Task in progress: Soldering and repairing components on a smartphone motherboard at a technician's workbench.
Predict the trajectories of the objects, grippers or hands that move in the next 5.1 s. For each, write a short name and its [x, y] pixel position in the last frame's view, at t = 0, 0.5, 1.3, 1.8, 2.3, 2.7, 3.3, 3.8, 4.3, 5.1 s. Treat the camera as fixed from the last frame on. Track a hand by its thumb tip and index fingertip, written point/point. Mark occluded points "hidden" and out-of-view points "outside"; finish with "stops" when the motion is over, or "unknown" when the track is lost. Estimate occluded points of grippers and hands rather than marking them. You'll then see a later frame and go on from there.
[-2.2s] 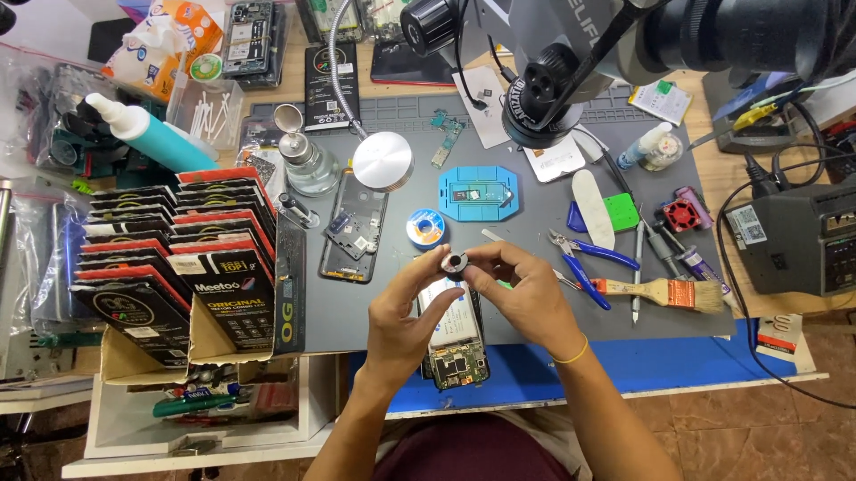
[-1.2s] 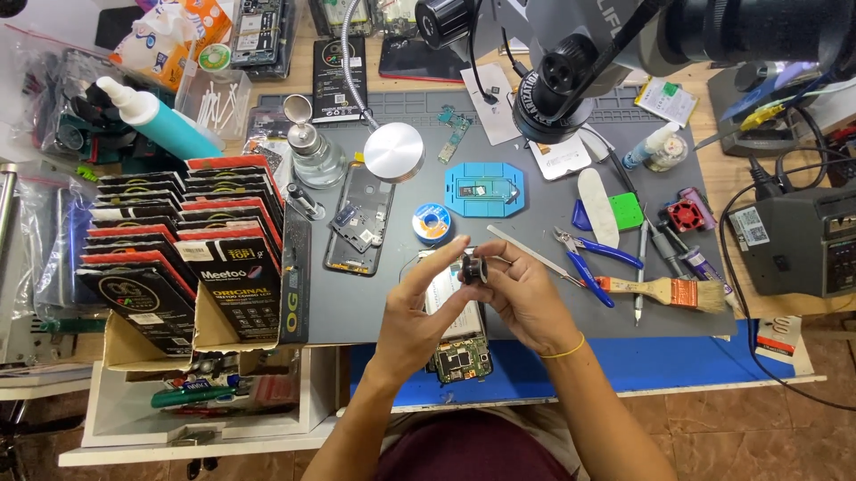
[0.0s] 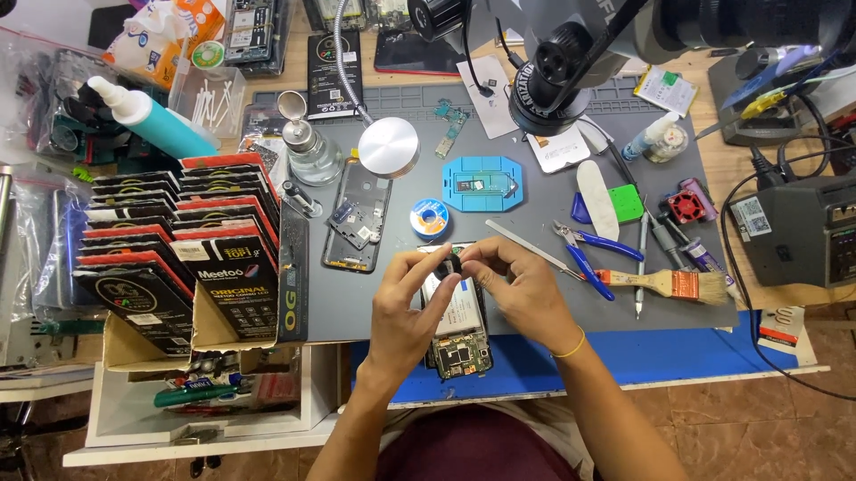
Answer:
small black jumper wire spool: [449, 266] [441, 272] [422, 264] [413, 252] [412, 257] [489, 304] [524, 326] [515, 311] [495, 304] [515, 302]
left hand: [454, 279]/[445, 244] [444, 287]/[438, 249] [416, 273]/[416, 252] [397, 260]/[427, 244] [395, 265]/[430, 247] [473, 307]/[487, 288] [523, 345]/[503, 292] [510, 325]/[511, 307] [485, 314]/[488, 297] [506, 312]/[507, 293]
right hand: [465, 262]/[460, 260] [453, 260]/[451, 261] [452, 262]/[449, 256] [446, 263]/[442, 256] [464, 252]/[459, 247] [504, 294]/[499, 293] [540, 342]/[540, 304] [518, 331]/[526, 301] [508, 319]/[509, 295] [525, 313]/[525, 297]

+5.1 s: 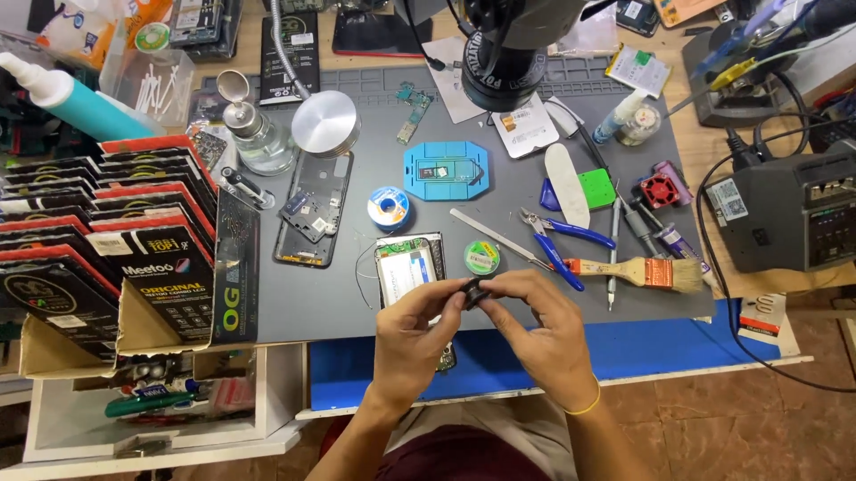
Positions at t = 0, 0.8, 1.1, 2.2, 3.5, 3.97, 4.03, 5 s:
small black jumper wire spool: [472, 293] [478, 278] [474, 285] [466, 291] [308, 286] [290, 278] [292, 279] [298, 277]
blue solder wire spool: [389, 208] [389, 208] [389, 208] [389, 208] [385, 209] [405, 148] [410, 144] [373, 186]
left hand: [463, 304]/[465, 283] [470, 295]/[469, 274] [464, 298]/[463, 285] [445, 299]/[455, 262] [328, 278]/[321, 266] [306, 268]/[294, 254] [308, 269]/[295, 254] [316, 275]/[294, 253]
right hand: [483, 304]/[483, 287] [493, 287]/[492, 272] [490, 291]/[490, 272] [483, 302]/[492, 276] [395, 220]/[395, 205] [397, 165]/[405, 126] [406, 164]/[407, 123] [373, 203]/[375, 201]

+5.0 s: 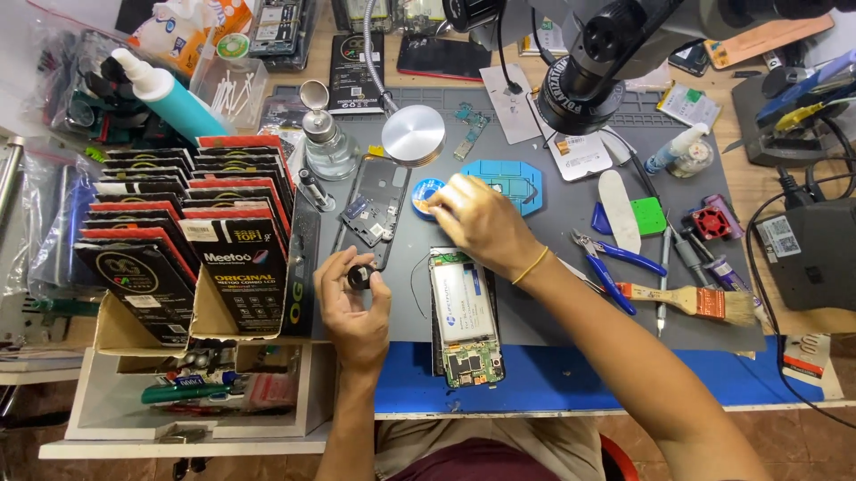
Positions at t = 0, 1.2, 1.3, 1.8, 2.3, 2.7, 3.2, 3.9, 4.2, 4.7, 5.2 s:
small black jumper wire spool: [358, 277] [397, 230] [401, 229] [427, 229] [423, 220] [407, 232] [409, 237] [413, 239] [417, 242] [418, 243] [423, 247]
left hand: [375, 276]/[357, 253] [417, 224]/[414, 208] [420, 226]/[412, 208] [447, 237]/[444, 210] [440, 224]/[441, 200] [418, 227]/[418, 221] [427, 227]/[426, 225] [435, 229]/[428, 228] [440, 231]/[439, 227] [442, 232]/[441, 228] [449, 234]/[449, 230]
right hand: [431, 212]/[433, 210] [477, 217]/[474, 215] [480, 220]/[478, 222] [457, 207]/[445, 218] [461, 211]/[457, 210] [460, 205]/[455, 206] [490, 205]/[479, 194] [468, 227]/[471, 231] [471, 216]/[472, 215] [468, 213]/[464, 216] [462, 217]/[456, 223]

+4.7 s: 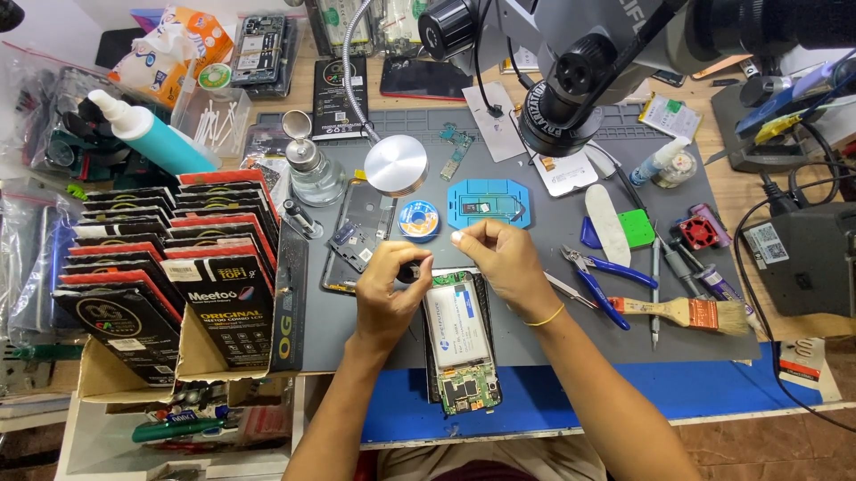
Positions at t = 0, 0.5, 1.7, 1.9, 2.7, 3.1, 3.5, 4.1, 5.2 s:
small black jumper wire spool: [408, 271] [413, 276] [415, 277] [415, 278] [414, 284] [428, 280] [431, 281] [398, 278] [413, 277]
green and black soldering iron: hidden hidden hidden hidden outside outside outside [507, 277] [484, 242]
left hand: [432, 259]/[430, 255] [439, 262]/[438, 258] [446, 268]/[442, 262] [446, 267]/[444, 262] [438, 263]/[434, 264] [451, 262]/[447, 261] [453, 266]/[450, 269] [426, 260]/[421, 258] [433, 261]/[432, 260]
right hand: [458, 237]/[454, 239] [451, 242]/[446, 247] [467, 232]/[463, 239] [468, 230]/[463, 239] outside outside outside [495, 272]/[493, 257] [453, 252]/[454, 231]

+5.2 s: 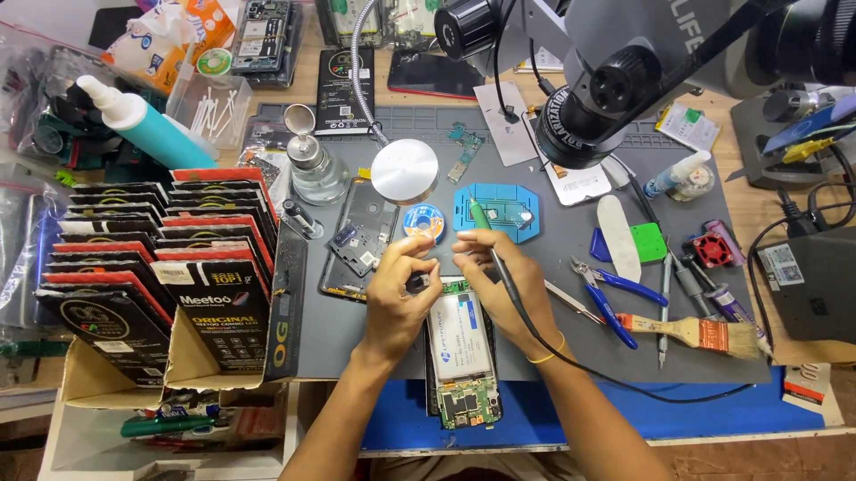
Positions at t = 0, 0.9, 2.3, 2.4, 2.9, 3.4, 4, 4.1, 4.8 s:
green and black soldering iron: [492, 251] [524, 274] [512, 304] stops
right hand: [459, 258]/[460, 236] [512, 264]/[503, 243] [495, 294]/[499, 285] stops

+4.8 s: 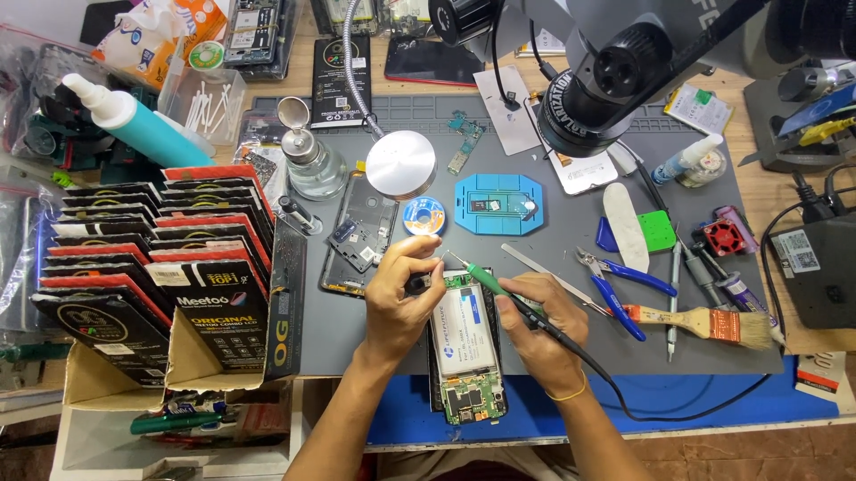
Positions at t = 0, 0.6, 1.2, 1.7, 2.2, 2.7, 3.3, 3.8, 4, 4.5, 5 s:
small black jumper wire spool: [417, 283] [418, 284] [408, 283] [415, 290] [395, 299] [428, 305] [441, 312] [448, 306] [445, 312] [454, 328] [452, 311]
green and black soldering iron: [516, 302] [514, 301] [582, 326] outside outside [839, 319] [595, 336] [557, 320] [546, 311] [523, 318] [538, 300]
left hand: [443, 266]/[440, 263] [445, 265]/[441, 264] [431, 264]/[427, 262] [439, 262]/[429, 269] [428, 275]/[416, 274] [458, 288]/[455, 290] [463, 297]/[455, 299] [465, 291]/[456, 296] [462, 295]/[456, 300] [466, 308]/[469, 311] [461, 296]/[463, 297]
right hand: [498, 292]/[502, 283] [498, 292]/[502, 282] [571, 320]/[577, 307] outside outside outside [580, 329]/[584, 318] [543, 320]/[541, 302] [528, 315]/[516, 297] [505, 317]/[489, 298] [526, 302]/[519, 271]

